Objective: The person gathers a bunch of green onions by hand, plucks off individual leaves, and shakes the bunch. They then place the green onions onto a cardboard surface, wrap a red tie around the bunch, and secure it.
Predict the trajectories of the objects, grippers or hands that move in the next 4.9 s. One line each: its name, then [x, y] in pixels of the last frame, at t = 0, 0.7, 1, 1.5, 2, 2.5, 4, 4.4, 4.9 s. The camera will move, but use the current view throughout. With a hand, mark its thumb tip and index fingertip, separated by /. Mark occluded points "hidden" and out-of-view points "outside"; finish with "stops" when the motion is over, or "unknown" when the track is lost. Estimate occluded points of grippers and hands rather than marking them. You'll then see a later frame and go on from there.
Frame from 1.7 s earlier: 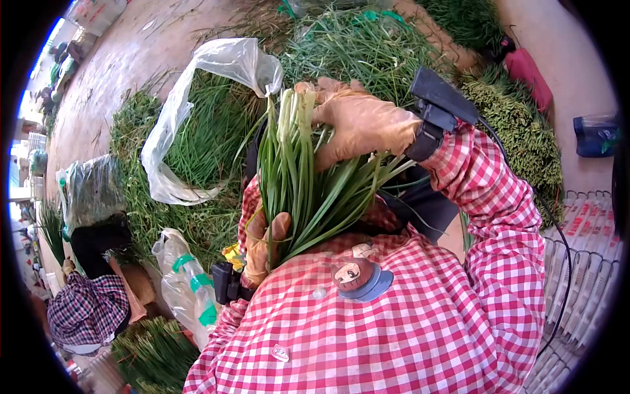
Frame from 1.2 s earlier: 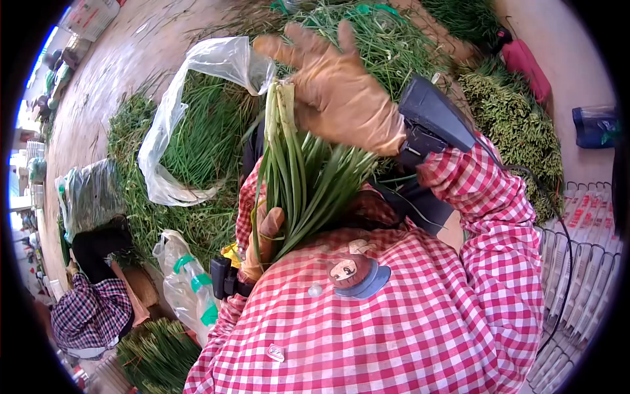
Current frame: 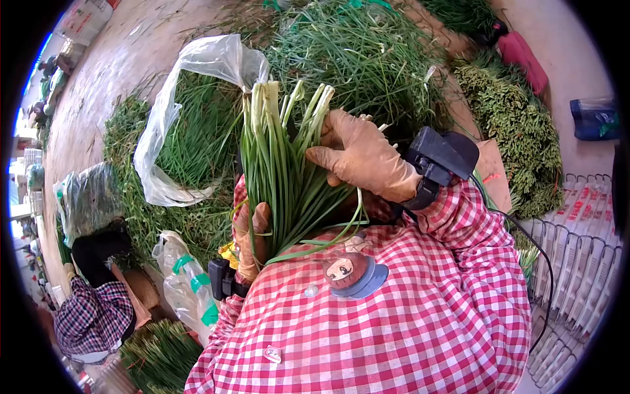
bunch of green onions: [285, 177] [300, 174] [303, 171] [307, 168] [308, 170] [308, 177] [333, 176] [307, 171] [321, 165]
left hand: [257, 213]/[258, 195] [269, 209]/[271, 193] [268, 210]/[269, 193] [281, 208]/[276, 190] [283, 210]/[279, 189] [265, 224]/[259, 211] [318, 230]/[293, 174] [279, 212]/[277, 188] [294, 183]/[302, 162]
right hand: [312, 154]/[313, 136] [333, 117]/[340, 105] [380, 47]/[380, 33] [331, 123]/[333, 103] [321, 141]/[318, 135] [378, 50]/[378, 55] [349, 71]/[359, 42] [381, 22]/[378, 28] [339, 144]/[312, 144]

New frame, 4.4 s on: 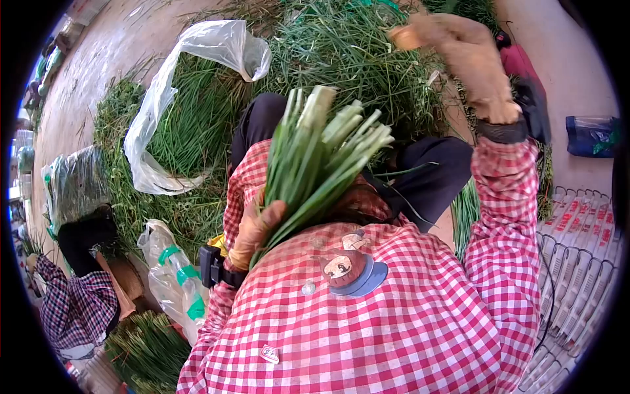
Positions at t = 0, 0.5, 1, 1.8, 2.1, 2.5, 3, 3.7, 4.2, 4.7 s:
bunch of green onions: [310, 165] [329, 160] [352, 143] [333, 142] [318, 147] [312, 141] [321, 156] [267, 140] [254, 143] [275, 147]
left hand: [280, 207]/[277, 181] [303, 177]/[310, 156] [281, 145]/[287, 116] [290, 192]/[314, 163] [306, 201]/[313, 164] [289, 191]/[295, 169] [302, 198]/[305, 175] [268, 179]/[264, 169] [258, 183]/[252, 169] [245, 191]/[242, 174]
right hand: [411, 24]/[403, 29] [350, 140]/[320, 138] [363, 99]/[324, 93] [453, 56]/[434, 53] [359, 121]/[378, 102] [468, 63]/[448, 36] [373, 107]/[365, 95] [321, 149]/[330, 126] [306, 154]/[325, 84] [398, 63]/[387, 52]

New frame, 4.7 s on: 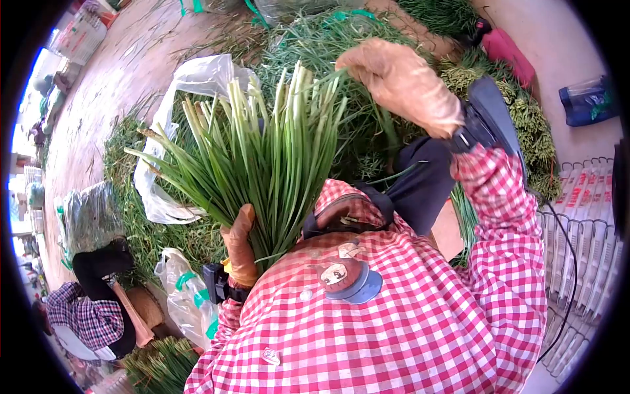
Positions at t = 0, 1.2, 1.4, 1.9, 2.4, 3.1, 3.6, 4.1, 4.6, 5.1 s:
bunch of green onions: [268, 167] [269, 168] [268, 167] [269, 169] [268, 169] [272, 171] [274, 169] [271, 176] [279, 179] [284, 175]
left hand: [243, 209]/[241, 195] [239, 212]/[244, 199] [238, 209]/[250, 196] [241, 209]/[247, 197] [240, 212]/[246, 200] [237, 211]/[249, 197] [235, 213]/[245, 195] [231, 221]/[241, 203] [259, 207]/[259, 186] [269, 207]/[271, 184]
right hand: [357, 70]/[346, 63] [343, 124]/[335, 96] [338, 131]/[327, 111] [335, 150]/[329, 128] [318, 149]/[303, 102] [322, 146]/[323, 140] [391, 52]/[399, 41] [321, 101]/[325, 82] [310, 143]/[307, 116] [319, 141]/[303, 113]

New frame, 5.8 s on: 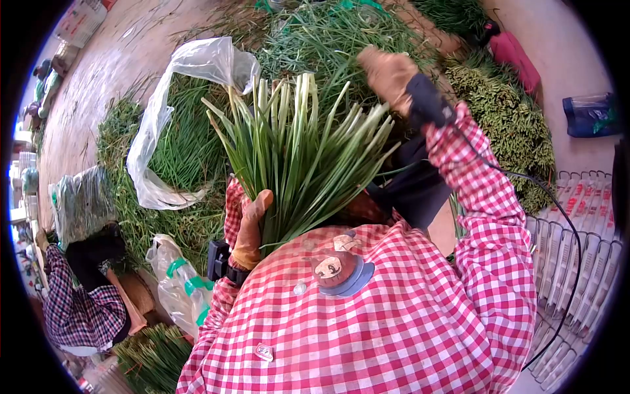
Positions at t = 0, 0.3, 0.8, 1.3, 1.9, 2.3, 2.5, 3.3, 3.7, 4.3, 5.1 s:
bunch of green onions: [295, 167] [292, 162] [280, 138] [284, 168] [279, 160] [274, 159] [277, 163] [275, 162] [275, 162] [273, 159] [291, 160]
left hand: [269, 196]/[275, 183] [276, 190]/[278, 176] [282, 200]/[278, 176] [236, 193]/[254, 178] [234, 210]/[237, 190] [229, 207]/[248, 183] [223, 201]/[251, 177] [228, 198]/[245, 179] [230, 203]/[239, 180] [224, 209]/[243, 188] [270, 223]/[270, 188]
right hand: [339, 60]/[336, 39] [368, 21]/[372, 7] [257, 185]/[267, 178] [463, 68]/[448, 69] [371, 116]/[372, 96] [341, 130]/[340, 86] [343, 147]/[347, 111] [344, 139]/[340, 109] [339, 131]/[338, 120] [397, 27]/[404, 23] [323, 86]/[310, 59]

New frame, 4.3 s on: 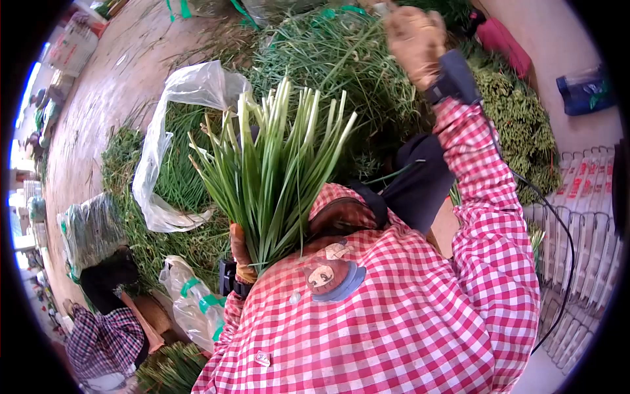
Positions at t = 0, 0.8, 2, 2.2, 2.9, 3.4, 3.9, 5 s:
bunch of green onions: [271, 175] [287, 174] [285, 186] [273, 186] [271, 179] [285, 93] [340, 67] [282, 167]
left hand: [228, 226]/[245, 205] [272, 237]/[270, 203] [267, 211]/[278, 201] [269, 223]/[268, 202] [257, 210]/[263, 201] [316, 165]/[282, 127] [191, 165]/[216, 153] [218, 109]/[223, 60]
right hand: [375, 32]/[382, 26] [305, 103]/[292, 77] [252, 127]/[260, 107] [249, 152]/[251, 135] [339, 180]/[348, 175] [283, 126]/[274, 127] [340, 86]/[325, 84] [294, 146]/[288, 146]

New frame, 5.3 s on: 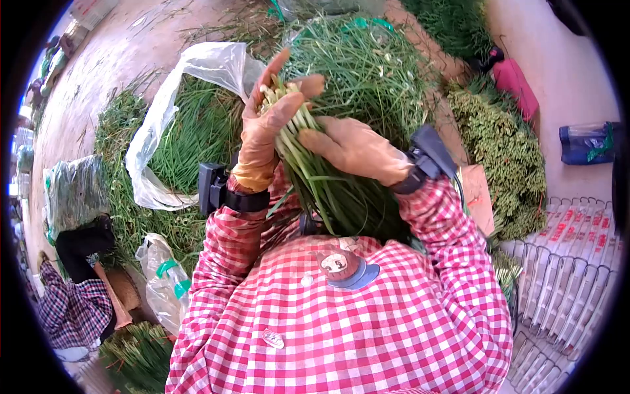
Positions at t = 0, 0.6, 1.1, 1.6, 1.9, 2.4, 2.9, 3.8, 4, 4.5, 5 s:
bunch of green onions: [325, 177] [346, 188] [257, 36] [238, 64] [257, 47] [301, 68] [366, 72] [311, 100] [310, 108] [350, 137] [331, 137]
left hand: [294, 94]/[282, 58] [297, 85]/[306, 64] outside unknown
right hand: [302, 133]/[303, 137] [283, 121]/[274, 70] [346, 145]/[358, 144] [409, 133]/[414, 121] [513, 99]/[504, 93] [558, 132]/[545, 124] [503, 213]/[492, 187] [376, 167]/[379, 144] [364, 174]/[365, 142] [352, 158]/[345, 132] [404, 187]/[407, 189]

